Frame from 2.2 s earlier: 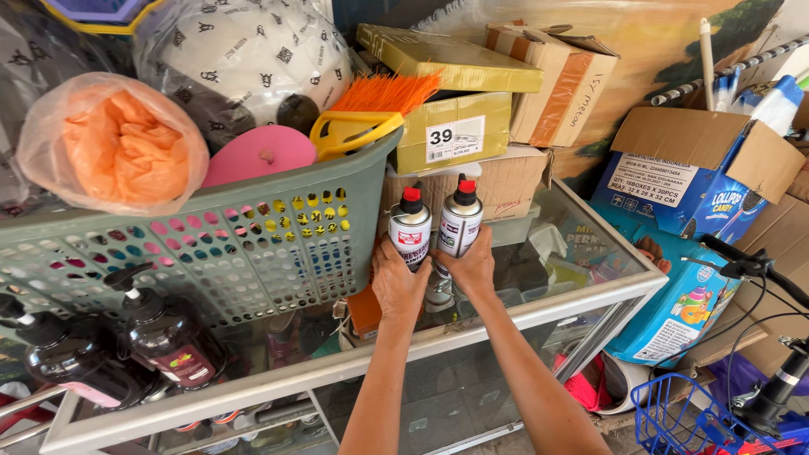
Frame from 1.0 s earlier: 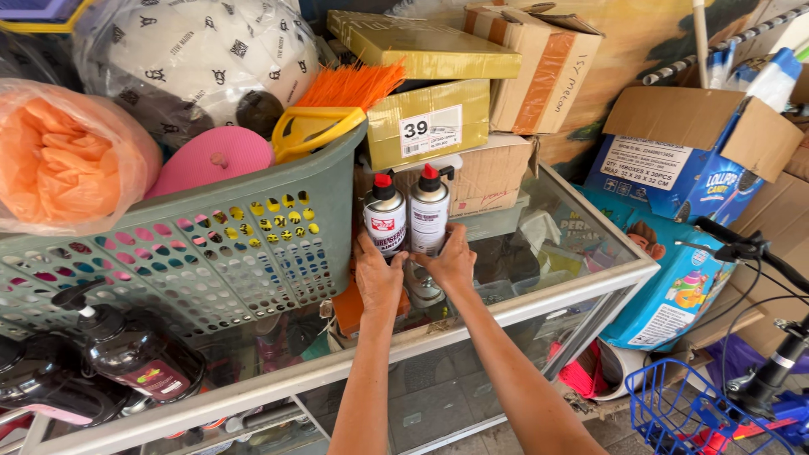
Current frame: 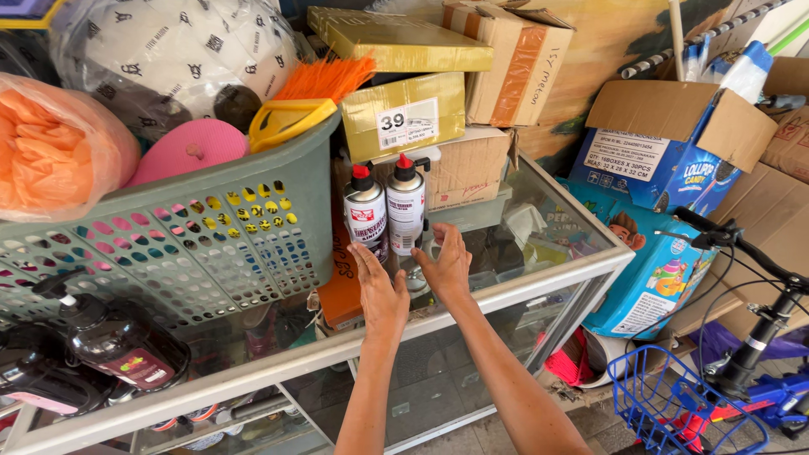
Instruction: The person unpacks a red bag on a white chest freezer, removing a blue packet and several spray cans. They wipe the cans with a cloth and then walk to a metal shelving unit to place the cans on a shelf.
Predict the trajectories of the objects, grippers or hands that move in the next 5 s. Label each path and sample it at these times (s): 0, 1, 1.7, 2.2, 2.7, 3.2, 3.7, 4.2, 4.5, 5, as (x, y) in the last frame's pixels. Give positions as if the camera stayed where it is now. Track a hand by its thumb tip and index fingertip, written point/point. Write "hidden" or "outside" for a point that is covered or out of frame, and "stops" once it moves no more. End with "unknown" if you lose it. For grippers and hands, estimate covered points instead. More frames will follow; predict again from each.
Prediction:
white spray can with red cap: (367, 216) hidden (382, 224) (361, 266) (224, 327) (169, 348) (174, 342) (176, 370) stops
white spray can with red cap: (406, 207) (406, 207) (420, 219) (403, 246) (283, 308) (238, 326) (238, 319) (244, 343) stops
left hand: (400, 270)/(355, 241) (388, 167)/(363, 128) (404, 248)/(356, 224) (390, 285)/(337, 262) (277, 335)/(213, 323) (242, 344)/(176, 333) (254, 358)/(186, 333) (244, 391)/(165, 373) outside outside
right hand: (414, 252)/(437, 226) (396, 153)/(410, 119) (411, 258)/(435, 224) (397, 291)/(417, 250) (292, 347)/(323, 297) (263, 352)/(298, 303) (266, 352)/(301, 305) (289, 358)/(316, 309) (344, 404)/(351, 387) outside

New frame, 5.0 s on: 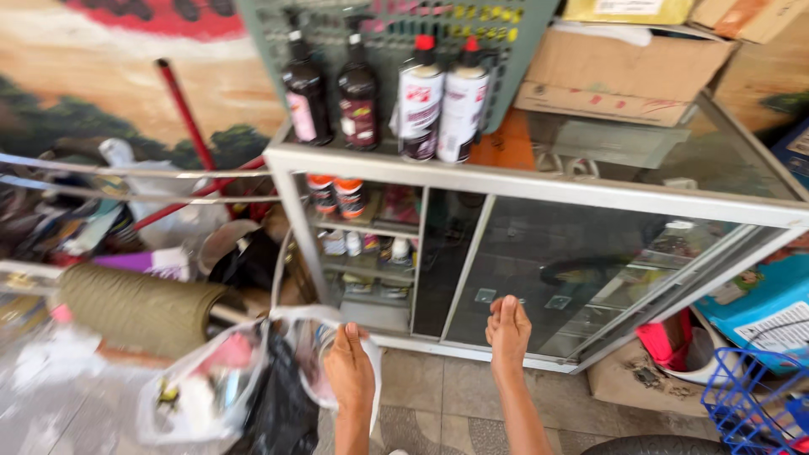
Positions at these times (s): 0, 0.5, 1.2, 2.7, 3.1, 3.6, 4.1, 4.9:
left hand: (351, 326)/(361, 337) (242, 450)/(211, 403) outside outside outside outside outside outside
right hand: (511, 297)/(494, 312) (363, 357)/(385, 301) (127, 400)/(127, 442) outside outside outside outside outside

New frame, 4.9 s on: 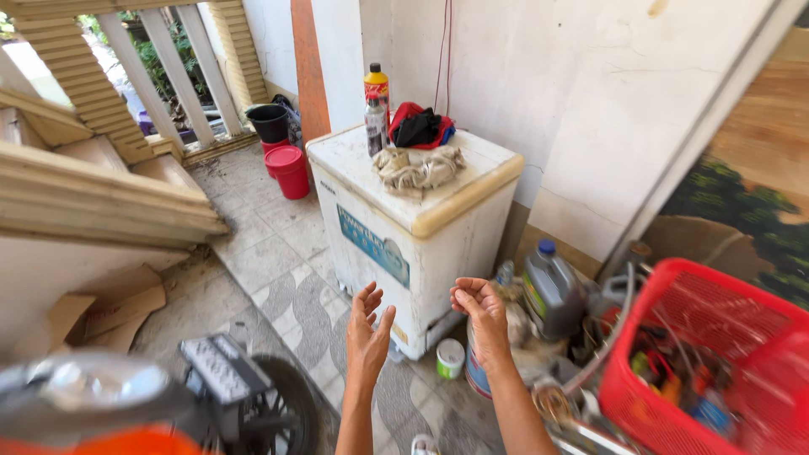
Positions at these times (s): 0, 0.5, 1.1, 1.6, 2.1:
white spray can with red cap: (375, 128) (375, 128) (375, 128) (379, 113) (476, 106)
left hand: (390, 309)/(371, 286) (373, 190)/(358, 179) (385, 157)/(367, 139) (392, 127)/(380, 113) (476, 111)/(479, 98)
right hand: (459, 292)/(459, 284) (408, 175)/(412, 166) (396, 151)/(405, 142) (404, 134)/(419, 126) (459, 143)/(499, 136)

